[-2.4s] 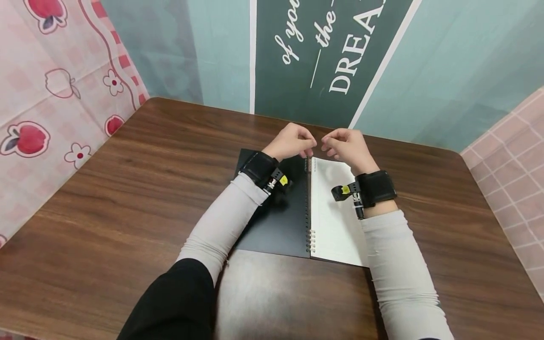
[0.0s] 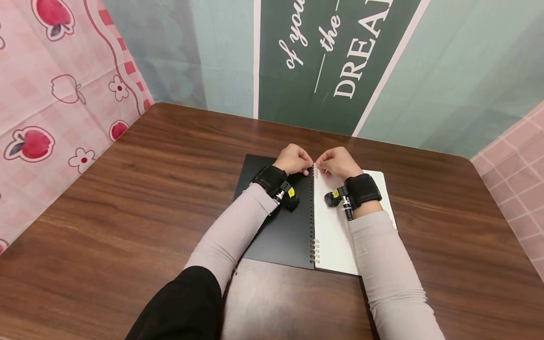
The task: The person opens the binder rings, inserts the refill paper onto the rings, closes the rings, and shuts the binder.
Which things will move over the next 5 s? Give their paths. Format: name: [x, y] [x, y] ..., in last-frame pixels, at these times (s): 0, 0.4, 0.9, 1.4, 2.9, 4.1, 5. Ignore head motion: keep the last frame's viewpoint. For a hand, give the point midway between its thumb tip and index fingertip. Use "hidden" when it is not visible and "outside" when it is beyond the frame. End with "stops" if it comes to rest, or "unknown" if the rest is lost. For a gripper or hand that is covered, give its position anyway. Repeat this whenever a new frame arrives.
left hand: [318, 165] [318, 165] [315, 171] [315, 174] [284, 173] [234, 242] [237, 243]
right hand: [325, 166] [324, 166] [328, 175] [325, 177] [359, 166] [382, 181] [382, 183]

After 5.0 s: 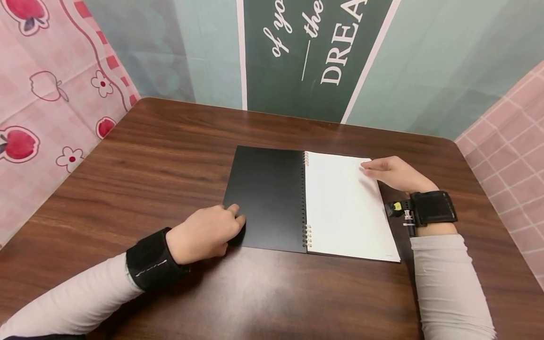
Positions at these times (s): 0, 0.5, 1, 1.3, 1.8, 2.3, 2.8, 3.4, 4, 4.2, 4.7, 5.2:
black ring binder notebook: [303, 200] [303, 197] [305, 195] [305, 194] [303, 194] [306, 193] [311, 192] [320, 191] [330, 194] [336, 194] [344, 197] [344, 194]
left hand: [230, 232] [242, 224] [242, 224] [236, 223] [225, 206] [233, 202] [246, 198] [266, 192] [291, 201] [300, 202] [322, 202] [338, 202]

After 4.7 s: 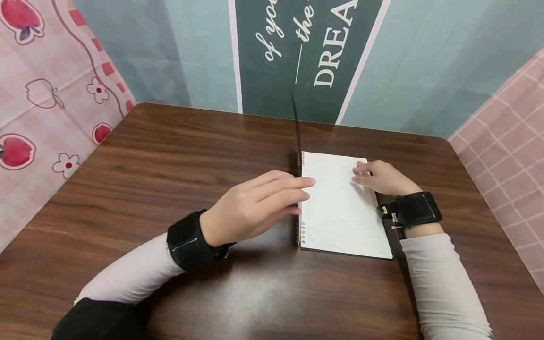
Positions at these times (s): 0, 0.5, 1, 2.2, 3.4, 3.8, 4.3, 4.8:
black ring binder notebook: [334, 199] [335, 196] [334, 192] [338, 182] [340, 178] [343, 179] [345, 182] [347, 187]
left hand: [310, 205] [325, 205] [343, 205] [375, 213] [392, 215] [402, 221] [410, 227] [414, 235]
right hand: [359, 175] [360, 174] [360, 174] [363, 171] [368, 169] [376, 169] [384, 165] [390, 165]

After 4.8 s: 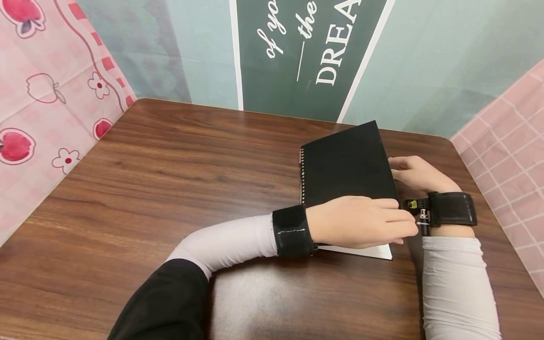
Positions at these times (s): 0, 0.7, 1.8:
black ring binder notebook: [348, 187] [346, 195] [341, 201]
left hand: [415, 237] [413, 249] unknown

